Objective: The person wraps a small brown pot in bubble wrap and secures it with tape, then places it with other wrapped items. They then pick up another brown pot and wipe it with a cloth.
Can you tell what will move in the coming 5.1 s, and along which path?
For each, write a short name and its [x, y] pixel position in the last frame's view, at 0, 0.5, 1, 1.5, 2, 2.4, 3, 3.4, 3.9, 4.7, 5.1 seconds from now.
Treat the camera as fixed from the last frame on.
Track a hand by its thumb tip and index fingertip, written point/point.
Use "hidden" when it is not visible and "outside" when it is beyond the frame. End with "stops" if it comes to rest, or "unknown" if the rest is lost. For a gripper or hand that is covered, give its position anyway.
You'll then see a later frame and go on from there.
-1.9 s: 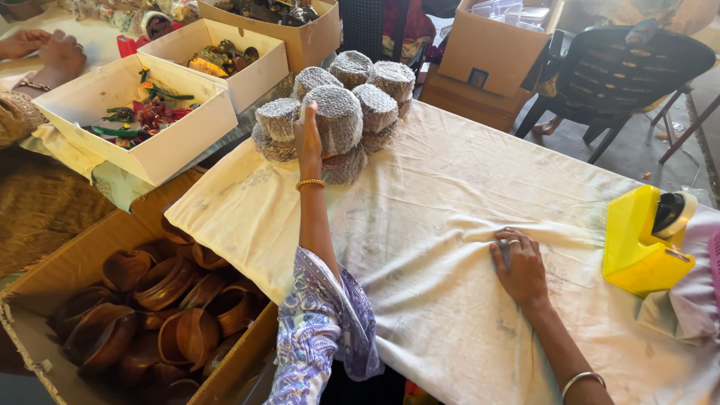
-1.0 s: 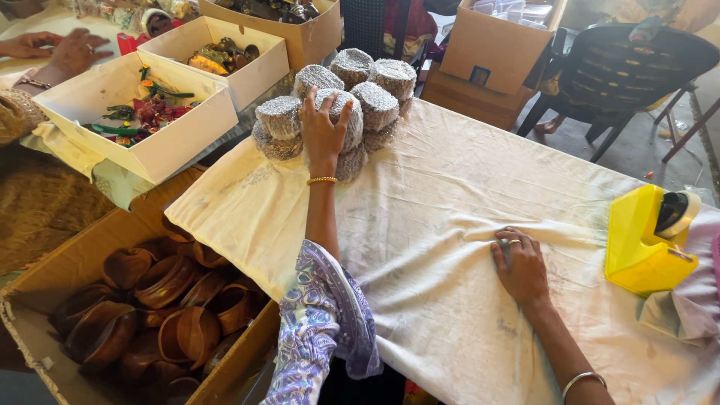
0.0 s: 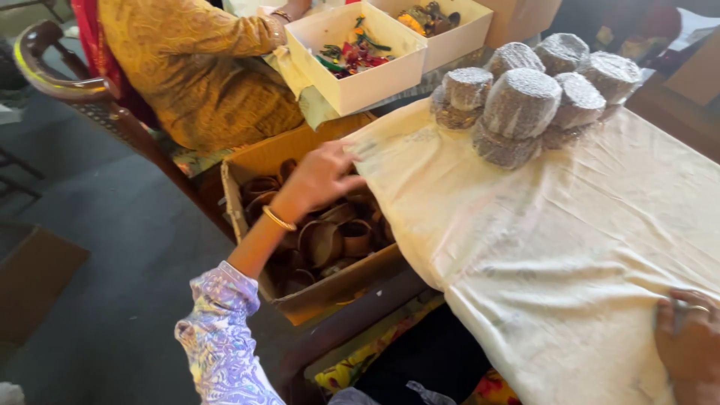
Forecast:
small brown pot: hidden [307, 191] [341, 207] [717, 340] outside [716, 305] outside outside outside outside outside
left hand: [359, 186]/[354, 166] [297, 204]/[296, 198] [351, 180]/[355, 175] outside [703, 295]/[690, 288] [708, 283]/[691, 265] [708, 296]/[711, 274] [703, 299]/outside [711, 317]/[713, 282] outside outside
right hand: [666, 306]/[673, 308] [648, 306]/[656, 310] unknown

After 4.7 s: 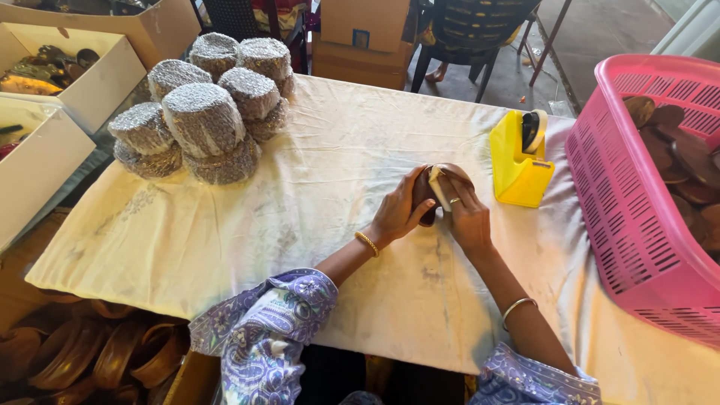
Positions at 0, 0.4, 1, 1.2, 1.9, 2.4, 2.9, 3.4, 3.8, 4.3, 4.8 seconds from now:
small brown pot: [440, 191] [438, 190] [431, 188] [434, 190] [439, 184] [433, 184] [428, 183] [423, 186] [423, 179] [422, 183] [421, 186]
small beige wiping cloth: [440, 189] [428, 188] [439, 190] [432, 204] [436, 191] [443, 188] [440, 189] [413, 206] [439, 183] [440, 189] [416, 210]
left hand: [433, 199]/[421, 162] [420, 187]/[415, 160] [418, 185]/[411, 158] [425, 191]/[417, 160] [422, 192]/[415, 160] [414, 182]/[410, 180] [407, 184]/[404, 181] [407, 182]/[402, 177] [411, 186]/[407, 180] stops
right hand: [449, 205]/[440, 176] [430, 219]/[417, 205] [438, 206]/[437, 187] [427, 217]/[423, 205] [433, 212]/[426, 195] [441, 211]/[428, 194] [436, 219]/[422, 197] [419, 223]/[407, 199] [437, 212]/[426, 193] [444, 213]/[421, 198] [415, 231]/[410, 201]

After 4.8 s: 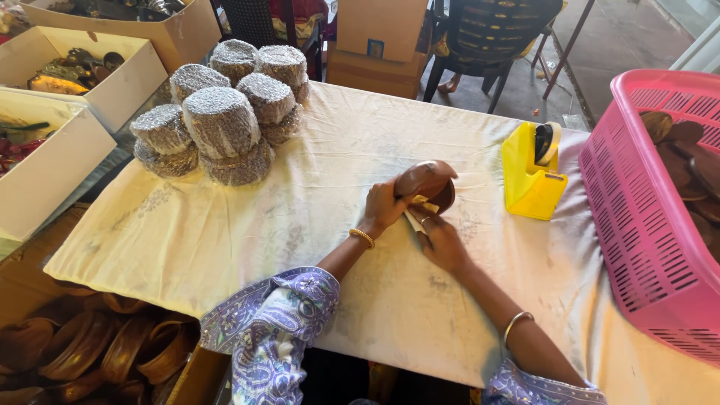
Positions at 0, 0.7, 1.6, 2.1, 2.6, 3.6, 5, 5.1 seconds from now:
small brown pot: [426, 188] [433, 192] [439, 198] [444, 211] [443, 210] [425, 191] stops
small beige wiping cloth: [421, 211] [475, 190] [457, 207] [467, 191] [466, 188] [438, 209] [423, 214] [435, 215]
left hand: [416, 192]/[409, 181] [421, 198]/[417, 192] [423, 212]/[424, 193] [426, 219]/[429, 201] [426, 218]/[426, 205] [419, 186]/[414, 192] [414, 186]/[417, 156] [417, 193]/[423, 159]
right hand: [420, 232]/[415, 203] [481, 209]/[478, 175] [457, 203]/[463, 198] [465, 201]/[464, 187] [463, 210]/[457, 187] [457, 219]/[445, 204] [449, 220]/[433, 210] [457, 220]/[448, 211]

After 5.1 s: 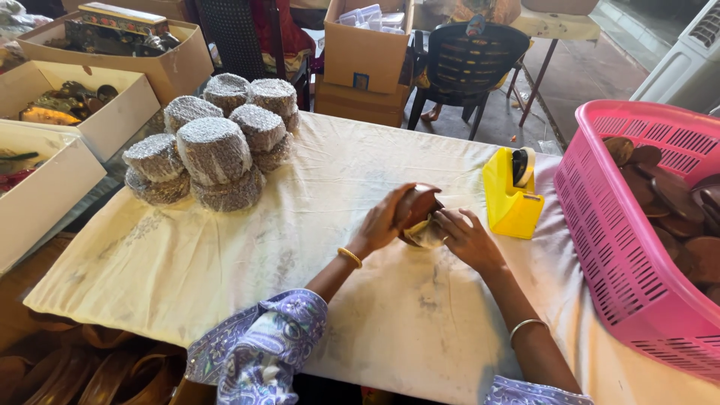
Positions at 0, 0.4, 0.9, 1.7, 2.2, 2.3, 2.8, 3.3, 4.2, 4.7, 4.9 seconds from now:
small brown pot: [417, 210] [415, 209] [406, 216] [403, 212] [404, 213] [404, 213] [418, 227] [405, 216] [421, 223] [413, 210] [414, 209]
small beige wiping cloth: [423, 233] [407, 233] [399, 245] [400, 238] [400, 234] [401, 235] [459, 211] [417, 221] [459, 205] [428, 224] [415, 236]
left hand: [406, 212]/[410, 179] [399, 214]/[401, 176] [386, 206]/[388, 188] [383, 205]/[381, 187] [385, 205]/[384, 187] [385, 208]/[385, 186] [412, 223]/[430, 195] [389, 210]/[395, 180] [414, 222]/[430, 193] [404, 200]/[402, 177] [406, 199]/[401, 176]
right hand: [444, 238]/[435, 229] [412, 248]/[409, 225] [409, 256]/[394, 241] [417, 248]/[399, 235] [416, 250]/[397, 231] [410, 254]/[391, 238] [449, 239]/[427, 223] [419, 250]/[409, 231] [453, 228]/[435, 209] [415, 247]/[412, 234] [409, 251]/[399, 236]

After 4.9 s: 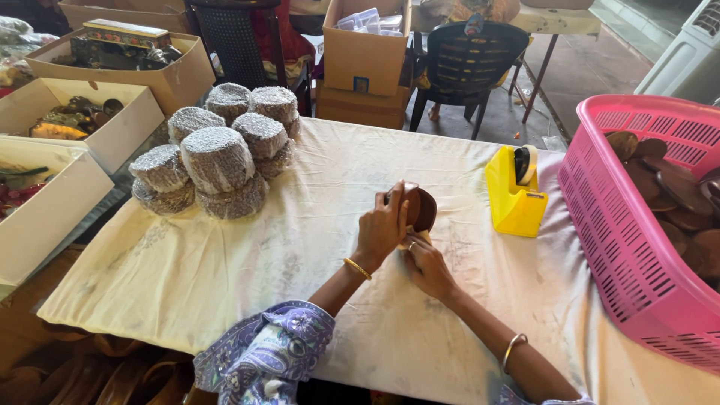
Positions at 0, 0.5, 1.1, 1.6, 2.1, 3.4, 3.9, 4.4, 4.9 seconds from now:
small brown pot: [414, 210] [411, 208] [426, 224] [409, 210] [405, 217] [425, 223] stops
small beige wiping cloth: [416, 237] [408, 228] [445, 210] [404, 225] [419, 226] hidden [414, 251] [405, 253] [427, 221]
left hand: [405, 201]/[399, 178] [398, 201]/[403, 179] [427, 224]/[429, 195] [392, 201]/[385, 184] [388, 205]/[388, 189] [426, 223]/[432, 195] [416, 216]/[419, 190] [417, 214]/[420, 186] [416, 222]/[429, 190]
right hand: [410, 252]/[401, 238] [434, 244]/[410, 230] [449, 221]/[450, 193] [411, 249]/[413, 223] [439, 238]/[421, 221] [448, 230]/[441, 216] [418, 249]/[411, 242] [409, 253]/[409, 243] [443, 238]/[433, 228]

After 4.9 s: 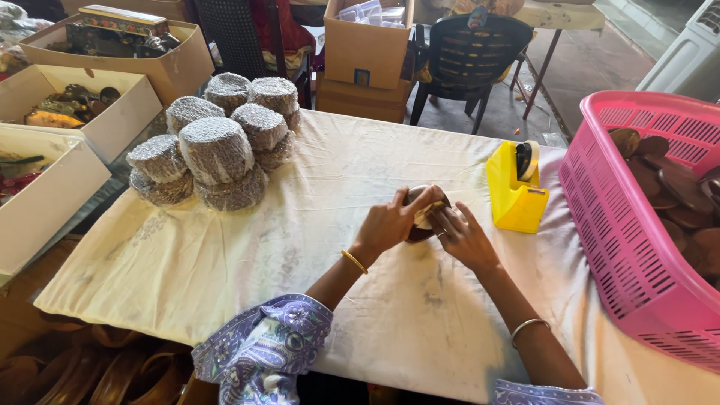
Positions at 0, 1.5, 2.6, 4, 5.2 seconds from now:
small brown pot: [423, 213] [434, 223] [410, 210] stops
small beige wiping cloth: [426, 216] [453, 187] [406, 221] [423, 218] [421, 219]
left hand: [415, 216]/[430, 185] [439, 244]/[414, 196] [404, 238]/[390, 206] [407, 236]/[393, 208] [389, 201]/[391, 186]
right hand: [442, 233]/[432, 223] [457, 206]/[461, 190] [413, 242]/[407, 224] [431, 238]/[429, 213] [453, 229]/[427, 214]

